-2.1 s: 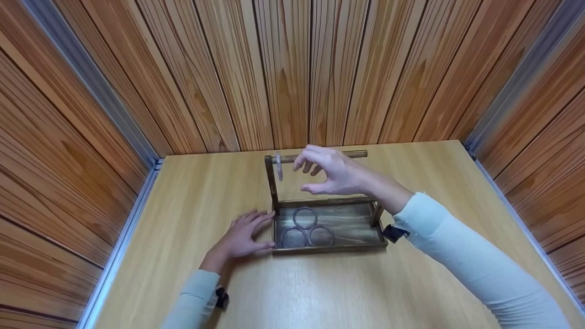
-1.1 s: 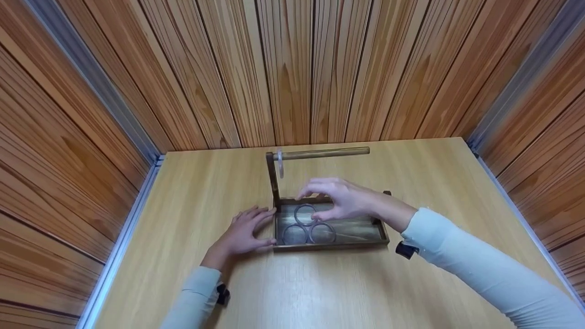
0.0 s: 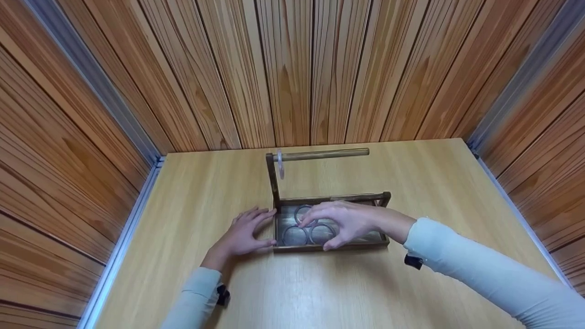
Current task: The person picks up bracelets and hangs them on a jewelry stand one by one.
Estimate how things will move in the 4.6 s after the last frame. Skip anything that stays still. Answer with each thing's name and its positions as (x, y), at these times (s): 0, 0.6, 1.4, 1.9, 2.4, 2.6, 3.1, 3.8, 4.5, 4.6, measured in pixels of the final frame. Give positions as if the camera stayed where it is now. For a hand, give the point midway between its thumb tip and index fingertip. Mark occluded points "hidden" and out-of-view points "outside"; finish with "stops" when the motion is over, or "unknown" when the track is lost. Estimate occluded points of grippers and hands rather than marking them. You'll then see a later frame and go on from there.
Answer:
right hand: (316, 239) (320, 241) (327, 237) stops

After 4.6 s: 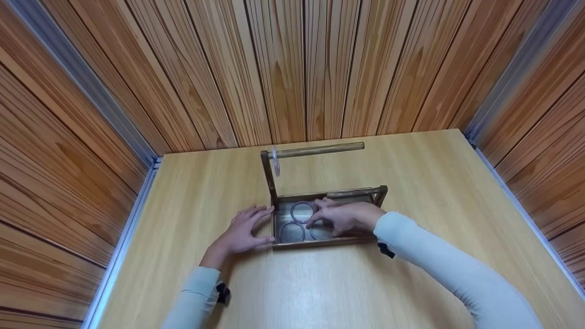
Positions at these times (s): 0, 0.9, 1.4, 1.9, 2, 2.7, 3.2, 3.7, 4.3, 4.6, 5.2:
pale purple translucent bracelet: (321, 229) (320, 228) (319, 228) (320, 228) (320, 228) (323, 227) (324, 230) (328, 232) (334, 228) (339, 227) (347, 219)
right hand: (325, 233) (324, 231) (322, 226) (319, 227) (320, 229) (323, 234) (324, 238) (328, 239) (335, 236) (338, 235) (349, 225)

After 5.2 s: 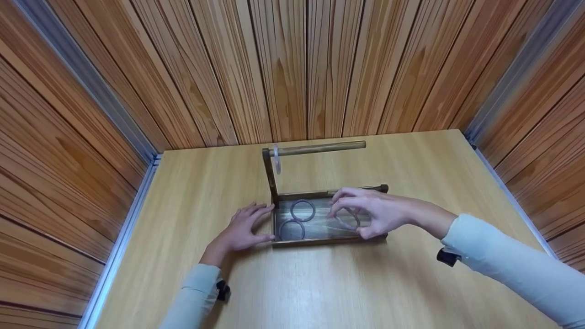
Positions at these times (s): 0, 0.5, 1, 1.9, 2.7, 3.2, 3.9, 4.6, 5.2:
pale purple translucent bracelet: (347, 218) (359, 207) (367, 199) (379, 178) (381, 161) (380, 153) (374, 149) (367, 145) (359, 142)
right hand: (349, 224) (361, 214) (367, 205) (380, 181) (383, 163) (381, 155) (377, 150) (370, 147) (361, 143)

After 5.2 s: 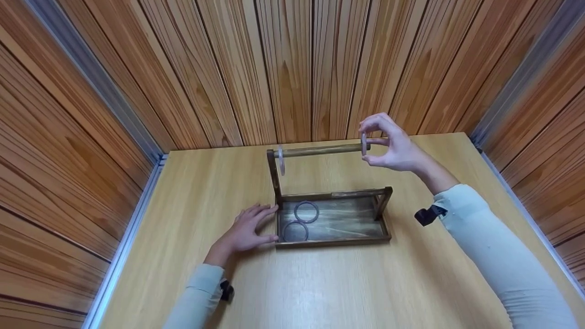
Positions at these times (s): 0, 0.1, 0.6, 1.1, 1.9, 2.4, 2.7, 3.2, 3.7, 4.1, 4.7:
pale purple translucent bracelet: (364, 144) (363, 144) (358, 143) (349, 144) (335, 146) (326, 149) (319, 149) (309, 152) (306, 153) (304, 155) (304, 159)
right hand: (366, 145) (365, 145) (361, 146) (353, 145) (338, 147) (329, 150) (323, 151) (313, 153) (309, 154) (308, 157) (308, 162)

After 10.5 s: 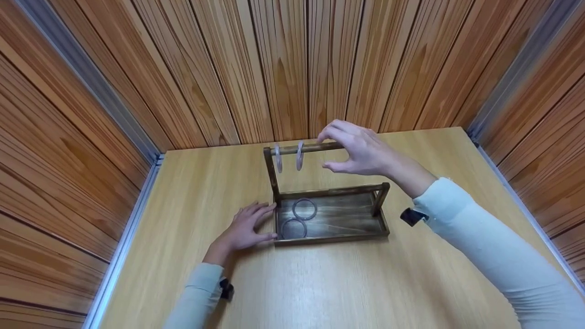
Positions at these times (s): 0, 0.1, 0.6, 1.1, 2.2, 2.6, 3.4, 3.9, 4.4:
right hand: (325, 155) (326, 158) (333, 169) (344, 178) (370, 195) (377, 199) (382, 208) (386, 213) (385, 216)

